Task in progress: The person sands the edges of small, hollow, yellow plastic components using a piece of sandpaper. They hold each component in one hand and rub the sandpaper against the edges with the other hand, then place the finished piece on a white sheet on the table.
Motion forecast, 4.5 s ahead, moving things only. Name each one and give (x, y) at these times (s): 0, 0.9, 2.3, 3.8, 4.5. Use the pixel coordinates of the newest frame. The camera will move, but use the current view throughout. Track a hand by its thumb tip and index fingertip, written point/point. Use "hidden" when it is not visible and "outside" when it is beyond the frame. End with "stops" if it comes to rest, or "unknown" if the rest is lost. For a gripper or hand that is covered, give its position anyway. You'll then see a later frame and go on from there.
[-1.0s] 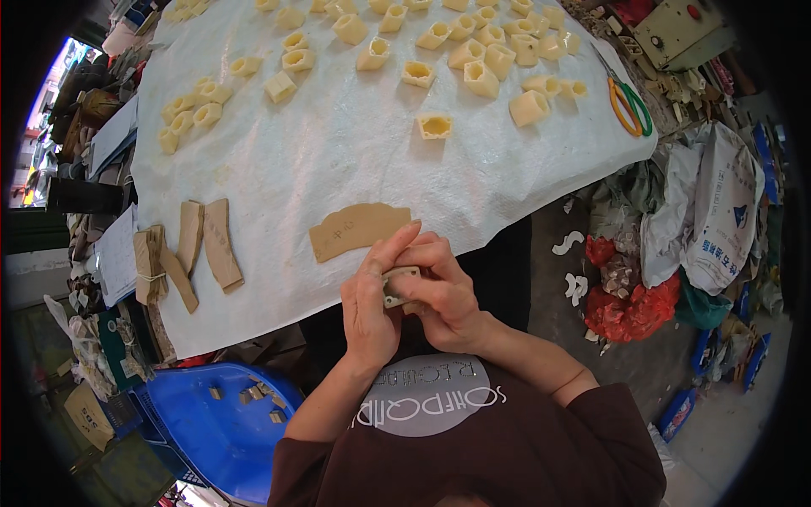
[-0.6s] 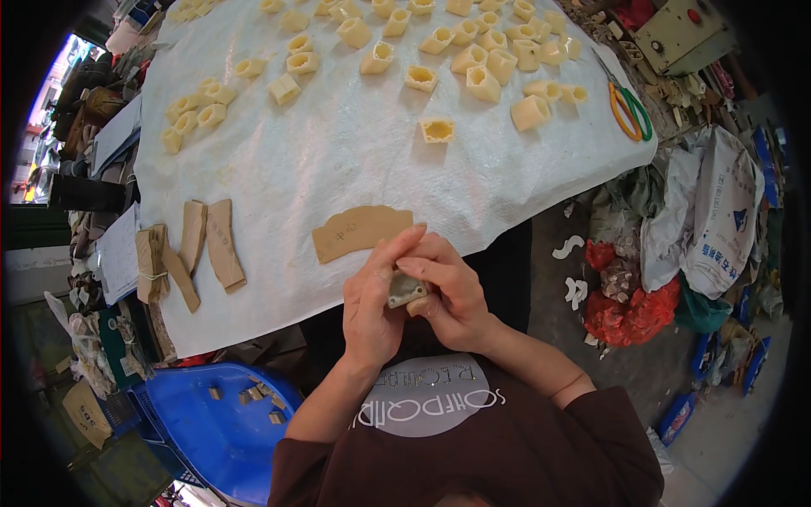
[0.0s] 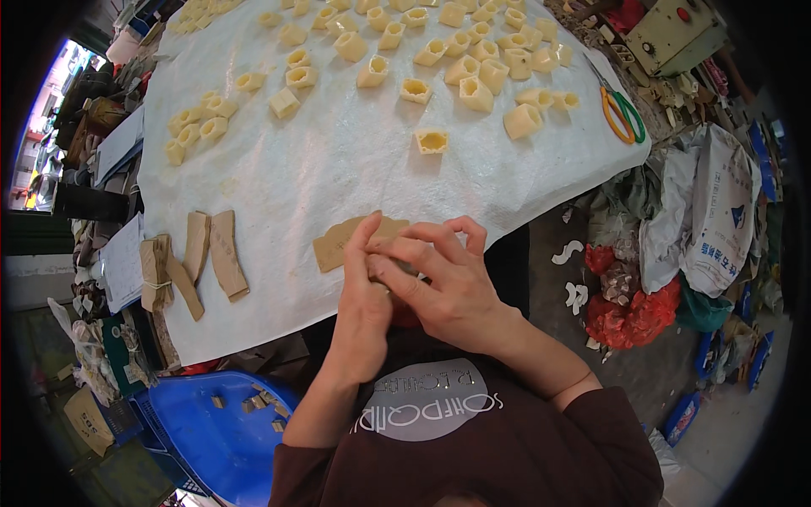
small hollow plastic piece with tan covering: (397, 270) (408, 264) (426, 308) (419, 281) (412, 287)
left hand: (376, 274)/(364, 217) (389, 264)/(411, 237) (415, 313)/(431, 275) (415, 287)/(423, 254) (378, 267)/(408, 247)
right hand: (407, 294)/(387, 253) (427, 269)/(420, 250) (422, 264)/(411, 283) (439, 267)/(396, 266) (423, 278)/(388, 255)

